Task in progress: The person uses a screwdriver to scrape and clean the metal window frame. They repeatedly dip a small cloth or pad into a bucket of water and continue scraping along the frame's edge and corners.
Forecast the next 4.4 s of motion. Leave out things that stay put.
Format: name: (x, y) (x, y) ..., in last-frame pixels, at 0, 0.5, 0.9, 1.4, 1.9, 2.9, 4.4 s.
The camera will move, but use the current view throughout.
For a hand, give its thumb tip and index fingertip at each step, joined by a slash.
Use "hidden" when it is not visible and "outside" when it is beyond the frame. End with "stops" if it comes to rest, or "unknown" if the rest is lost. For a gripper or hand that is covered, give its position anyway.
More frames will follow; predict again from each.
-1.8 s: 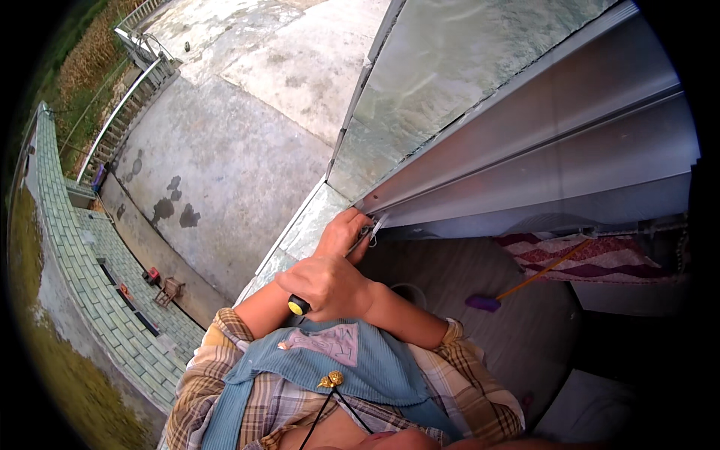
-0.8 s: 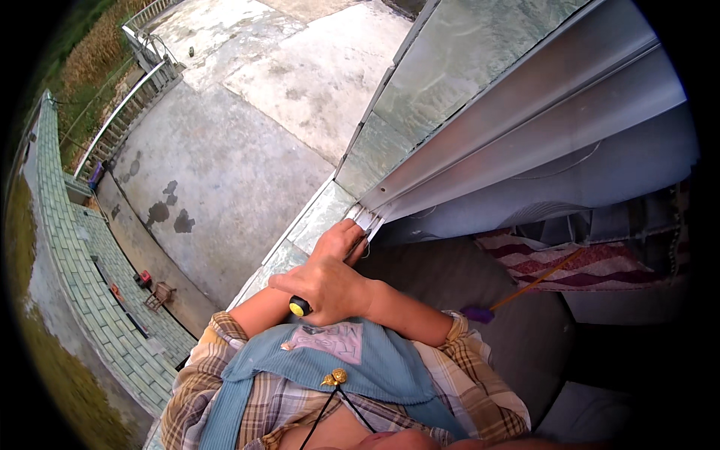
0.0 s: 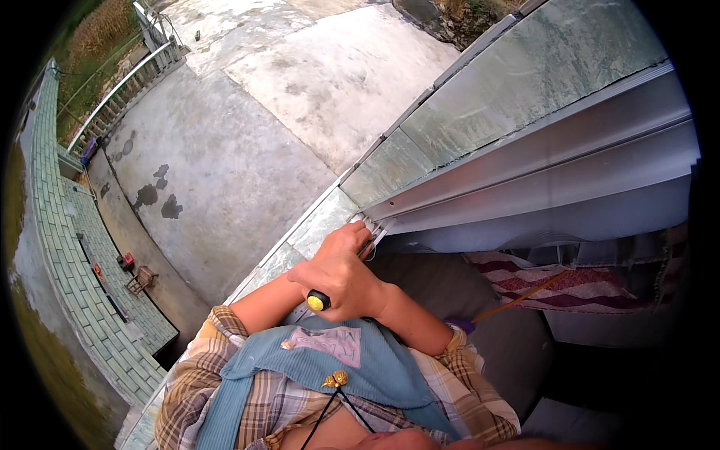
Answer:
black and yellow screwdriver: (319, 299) (329, 310) (300, 306) (306, 319) (295, 306) (478, 390) (443, 299)
small dirty cloth: (370, 228) (368, 236) (369, 238) (365, 248) (356, 260) (331, 260) (362, 240)
left hand: (365, 248)/(366, 242) (359, 252)/(366, 235) (365, 249)/(372, 238) (360, 253)/(365, 246) (353, 261)/(356, 254) (330, 267)/(336, 244) (351, 246)/(357, 238)
right hand: (307, 299)/(294, 278) (307, 318)/(299, 289) (301, 303)/(295, 290) (304, 317)/(306, 306) (293, 302)/(272, 286) (467, 447)/(470, 444) (424, 285)/(437, 282)

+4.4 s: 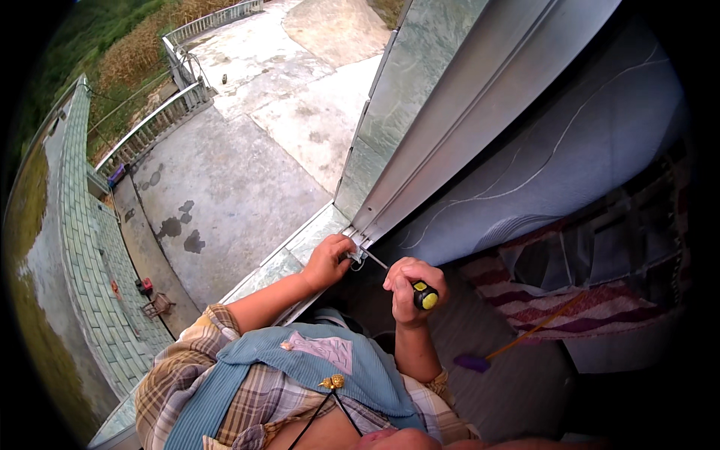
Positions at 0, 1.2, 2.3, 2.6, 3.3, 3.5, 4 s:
black and yellow screwdriver: (412, 287) (367, 304) (404, 276) (393, 287) (395, 272) (399, 277) (390, 286)
small dirty cloth: (356, 254) (357, 253) (361, 246) (362, 251) (354, 264) (351, 267) (339, 276)
left hand: (346, 259)/(351, 252) (353, 261)/(357, 249) (357, 255)/(360, 241) (359, 258)/(366, 247) (352, 263)/(354, 258) (348, 266)/(350, 262) (338, 276)/(336, 272)
right hand: (394, 274)/(404, 269) (350, 294)/(352, 287) (387, 271)/(394, 262) (374, 278)/(381, 270) (376, 265)/(383, 259) (379, 270)/(385, 266) (368, 280)/(373, 276)

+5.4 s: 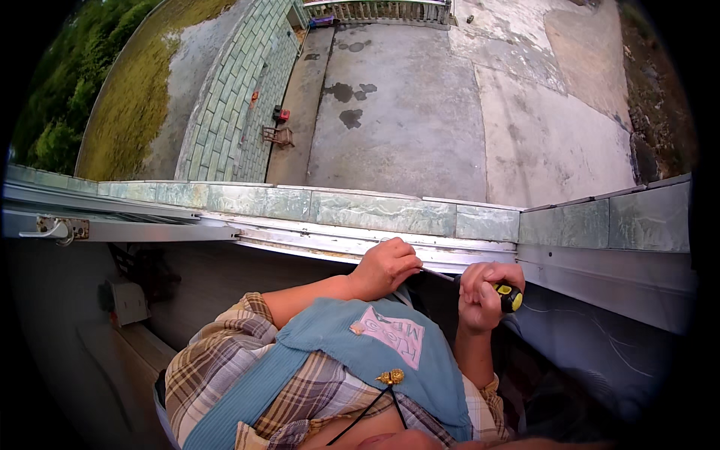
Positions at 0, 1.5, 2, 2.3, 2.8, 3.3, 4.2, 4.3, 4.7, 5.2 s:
black and yellow screwdriver: (484, 289) (379, 266) (363, 267) (347, 266) (326, 259) (323, 254) (290, 248) (292, 249) (337, 259) (342, 261)
small dirty cloth: hidden hidden hidden (304, 259) (278, 246) (271, 244) (262, 238) (264, 239) (303, 244) (291, 247)
left hand: (415, 274)/(419, 264) (326, 261)/(327, 249) (319, 258)/(318, 250) (304, 253)/(305, 246) (280, 247)/(278, 240) (271, 253)/(264, 248) (261, 246)/(255, 240) (263, 246)/(258, 241) (299, 252)/(294, 247) (282, 248)/(275, 245)
right hand: (483, 281)/(491, 275) (398, 269)/(400, 251) (375, 283)/(369, 261) (356, 281)/(352, 260) (335, 271)/(331, 251) (336, 272)/(327, 248) (306, 265)/(289, 243) (311, 266)/(292, 242) (354, 278)/(336, 252) (362, 279)/(341, 253)

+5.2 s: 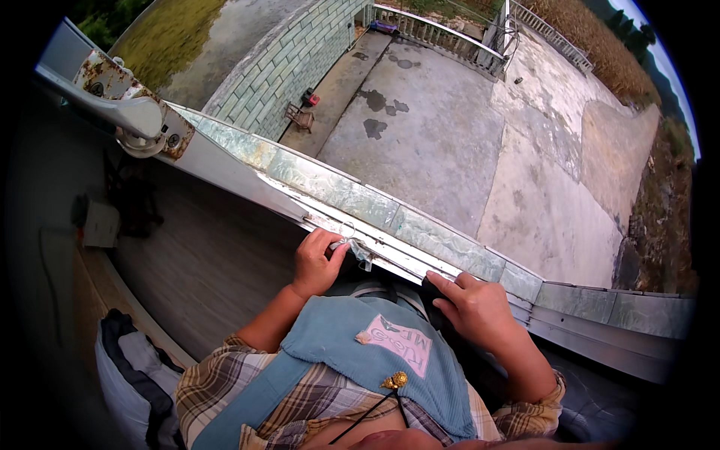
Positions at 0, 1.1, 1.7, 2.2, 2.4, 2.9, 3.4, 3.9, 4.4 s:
black and yellow screwdriver: (428, 283) (413, 286) (402, 276) (374, 259) (365, 260) (380, 271) (423, 295) (410, 290) (413, 288)
small dirty cloth: (357, 250) (348, 242) (338, 237) (322, 226) (321, 223) (330, 227) (371, 248) (360, 247) (365, 248)
left hand: (346, 247)/(340, 242) (332, 243)/(334, 232) (326, 240)/(326, 227) (316, 235)/(314, 223) (314, 230)/(314, 225) (331, 240)/(333, 236) (368, 260)/(371, 255) (345, 249)/(342, 241) (357, 255)/(357, 247)
right hand: (439, 304)/(432, 277) (424, 308)/(418, 280) (412, 296)/(405, 271) (389, 279)/(379, 252) (384, 286)/(371, 256) (400, 300)/(388, 268) (431, 321)/(428, 290) (421, 315)/(417, 285) (422, 314)/(418, 285)

